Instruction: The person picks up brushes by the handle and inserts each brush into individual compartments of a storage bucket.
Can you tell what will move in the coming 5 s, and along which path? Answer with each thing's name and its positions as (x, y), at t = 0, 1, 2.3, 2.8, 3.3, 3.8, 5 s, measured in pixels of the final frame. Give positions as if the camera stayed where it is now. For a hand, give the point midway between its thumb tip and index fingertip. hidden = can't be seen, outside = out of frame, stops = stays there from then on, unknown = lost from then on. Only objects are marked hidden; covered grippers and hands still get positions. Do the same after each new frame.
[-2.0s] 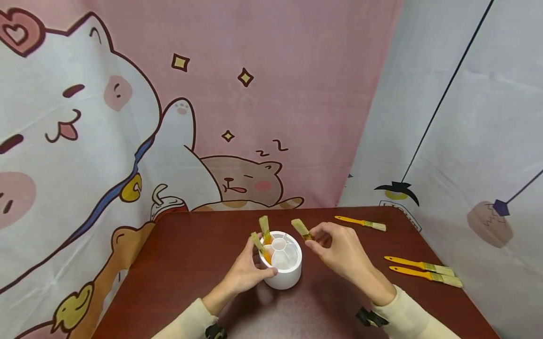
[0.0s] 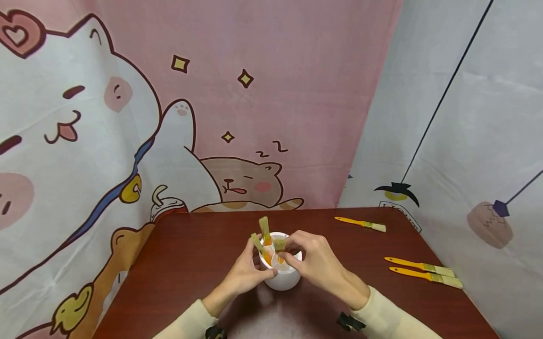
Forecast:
orange-handled paintbrush: (280, 252) (278, 264) (276, 266) (275, 266) (275, 266) (274, 266) (268, 263)
orange-handled paintbrush: (426, 275) (426, 275) (426, 275) (426, 275) (426, 275) (427, 275) (363, 272)
right hand: (288, 254) (285, 266) (295, 260) (335, 254) (391, 259) (418, 279) (363, 276)

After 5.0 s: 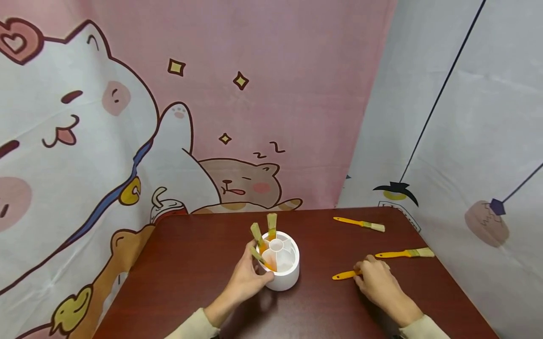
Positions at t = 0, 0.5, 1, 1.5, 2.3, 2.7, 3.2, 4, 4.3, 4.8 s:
orange-handled paintbrush: (266, 264) (263, 259) (263, 259) (262, 257) (261, 254) stops
orange-handled paintbrush: (358, 272) (339, 268) (339, 267) (336, 260) (318, 257) (317, 256) (303, 250) (283, 246) (277, 243) (270, 244)
right hand: (361, 276) (340, 267) (345, 261) (340, 257) (322, 249) (321, 248) (311, 245) (296, 241) (290, 242) (281, 248)

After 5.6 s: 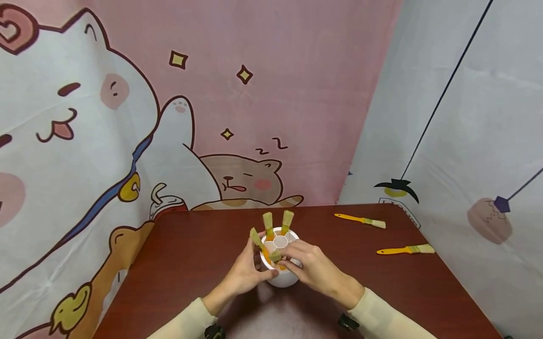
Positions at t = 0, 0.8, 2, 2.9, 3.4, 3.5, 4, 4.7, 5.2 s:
orange-handled paintbrush: (264, 249) (264, 249) (264, 245) (264, 245) (264, 244) (265, 243) (266, 238) stops
orange-handled paintbrush: (279, 259) (275, 263) (269, 262) (268, 261) (269, 262) (269, 261) (264, 255) (263, 251) (263, 251)
orange-handled paintbrush: (361, 219) (361, 219) (361, 219) (361, 219) (360, 218) (360, 218) (358, 224) (358, 232) (356, 231)
right hand: (283, 262) (282, 268) (317, 241) (357, 228) (360, 225) (360, 226) (358, 230) (358, 234) (358, 227)

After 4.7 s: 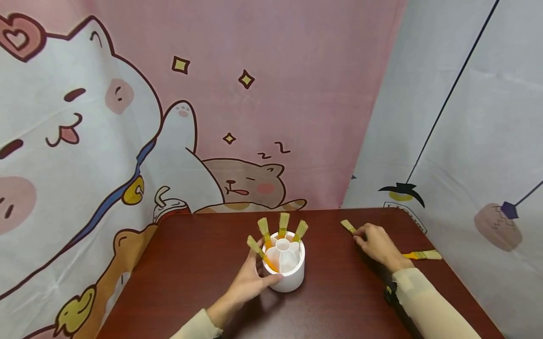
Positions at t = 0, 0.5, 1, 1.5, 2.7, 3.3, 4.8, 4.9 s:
orange-handled paintbrush: (361, 236) (359, 235) (358, 238) (354, 243) (338, 255) (323, 253) (293, 251) (292, 252)
right hand: (362, 238) (361, 232) (358, 233) (356, 239) (339, 258) (325, 254) (296, 256) (295, 257)

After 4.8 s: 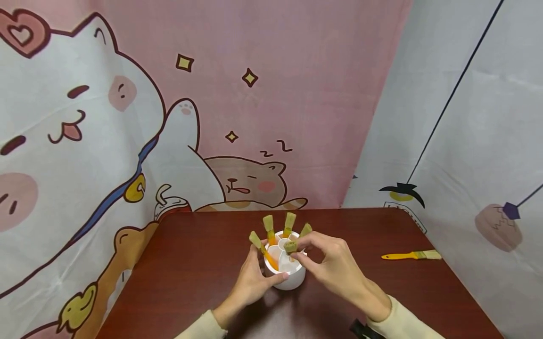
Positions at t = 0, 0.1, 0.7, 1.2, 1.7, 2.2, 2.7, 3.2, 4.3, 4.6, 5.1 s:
orange-handled paintbrush: (296, 250) (295, 250) (287, 260) (284, 265) (281, 266) (279, 267) (277, 266) stops
right hand: (299, 254) (298, 255) (294, 261) (291, 264) (289, 269) (293, 267) (308, 262) (326, 256) (395, 245) (411, 247) (411, 252)

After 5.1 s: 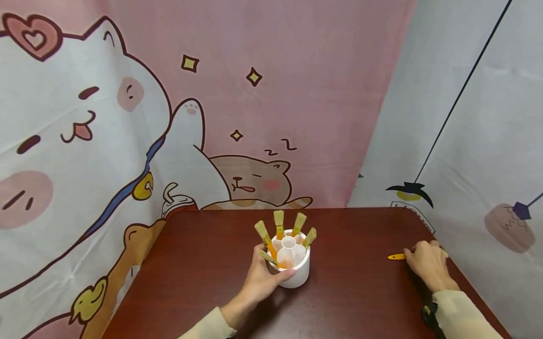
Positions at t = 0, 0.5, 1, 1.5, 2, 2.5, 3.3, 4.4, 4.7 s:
orange-handled paintbrush: (418, 254) (399, 253) (395, 252) (388, 249) (376, 245) (359, 247) (340, 252) (311, 249) (306, 250)
right hand: (417, 253) (401, 251) (397, 248) (390, 240) (377, 236) (361, 242) (343, 250) (314, 251) (309, 250)

